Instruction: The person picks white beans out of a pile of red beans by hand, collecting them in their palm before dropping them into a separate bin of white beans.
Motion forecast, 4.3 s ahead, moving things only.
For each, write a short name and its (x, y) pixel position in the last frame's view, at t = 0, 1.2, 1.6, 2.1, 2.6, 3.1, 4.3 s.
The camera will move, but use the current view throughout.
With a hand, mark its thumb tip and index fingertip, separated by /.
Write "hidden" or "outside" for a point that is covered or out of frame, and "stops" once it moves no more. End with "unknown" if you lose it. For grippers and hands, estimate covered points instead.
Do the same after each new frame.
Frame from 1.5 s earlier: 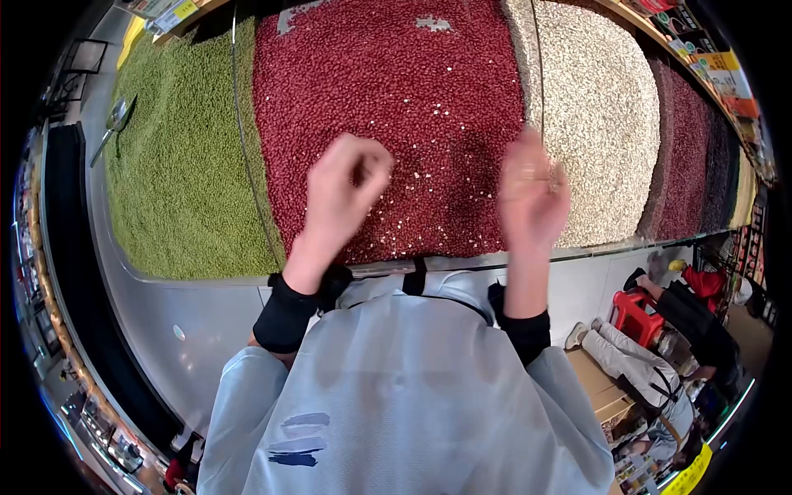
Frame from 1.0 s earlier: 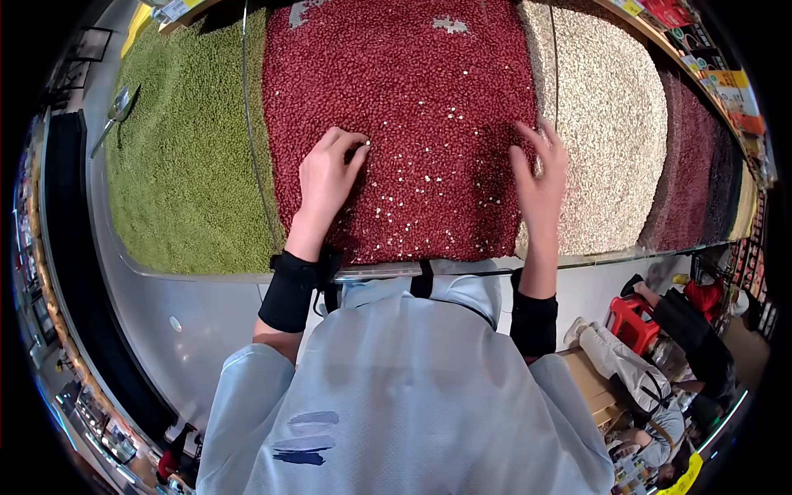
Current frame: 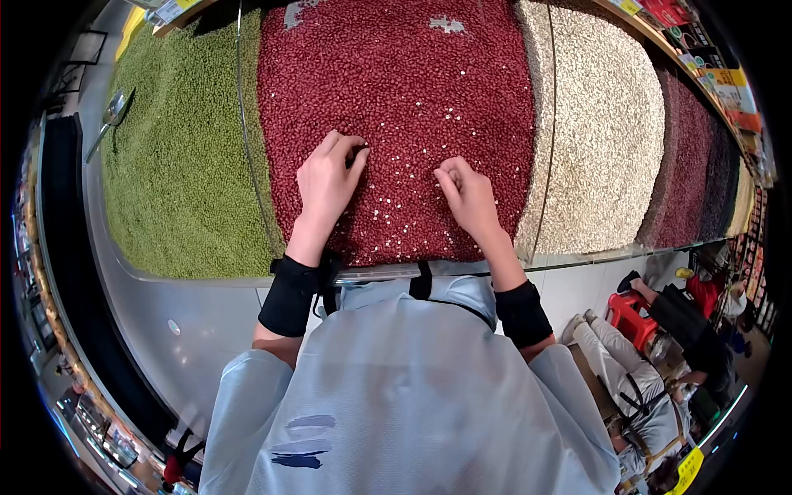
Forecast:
small handful of white beans: hidden hidden hidden (402, 155) (384, 191) (558, 155) hidden
left hand: (364, 148)/(360, 140) (348, 171)/(345, 162) (346, 166)/(341, 159) (359, 162)/(351, 157) (356, 181)/(372, 171) (375, 174)/(392, 160) (367, 181)/(381, 162)
right hand: (436, 170)/(444, 172) (359, 164)/(365, 157) (360, 155)/(370, 157) (392, 135)/(380, 144) (387, 147)/(352, 155) (578, 144)/(557, 124) (462, 128)/(466, 119)

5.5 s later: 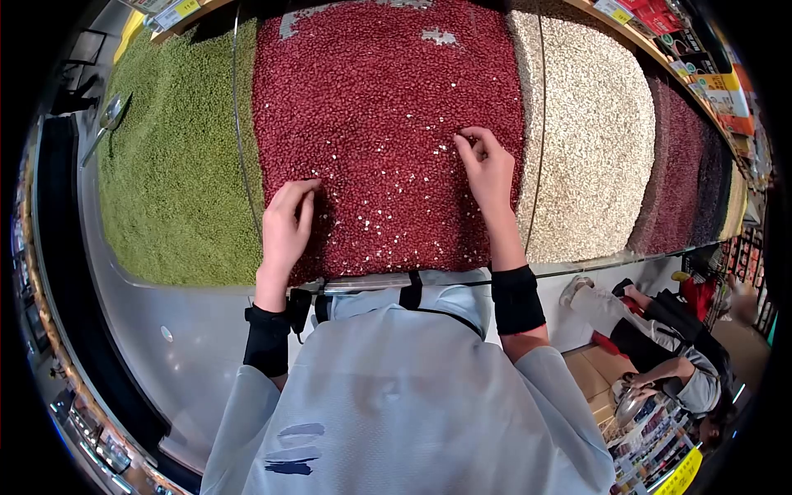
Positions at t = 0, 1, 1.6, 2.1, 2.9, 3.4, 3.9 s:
left hand: (312, 192)/(316, 181) (292, 157)/(296, 144) (356, 226)/(355, 214) (368, 225)/(362, 215) (360, 221)/(357, 217) (362, 231)/(364, 220) (365, 213)/(362, 205)
right hand: (457, 136)/(463, 132) (403, 174)/(391, 172) (394, 217)/(401, 212) (388, 219)/(397, 209) (392, 223)/(396, 213) (402, 211)/(395, 220) (410, 215)/(409, 210)

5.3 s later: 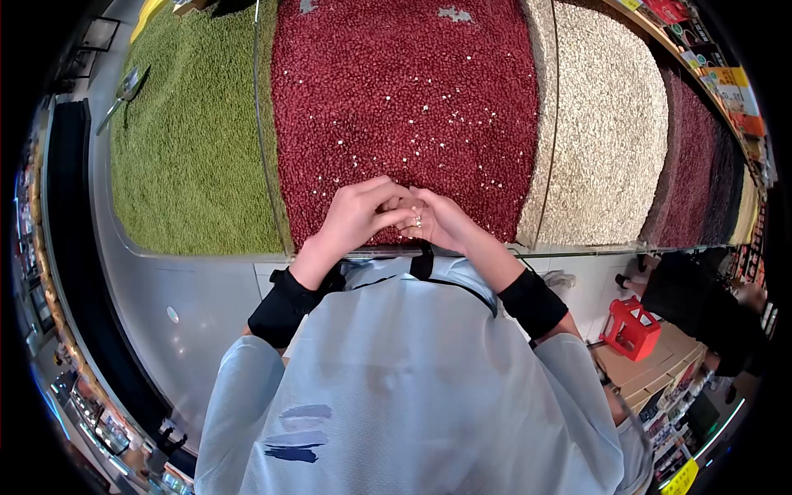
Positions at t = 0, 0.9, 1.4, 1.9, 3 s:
small handful of white beans: (417, 222) (597, 195) hidden hidden hidden
left hand: (408, 208)/(402, 195) (438, 241)/(432, 240) (418, 175)/(424, 167) (404, 228)/(407, 227) (402, 188)/(398, 182)
right hand: (415, 185)/(397, 204) (609, 176)/(595, 170) (489, 224)/(477, 220) (427, 223)/(429, 232) (415, 189)/(419, 181)

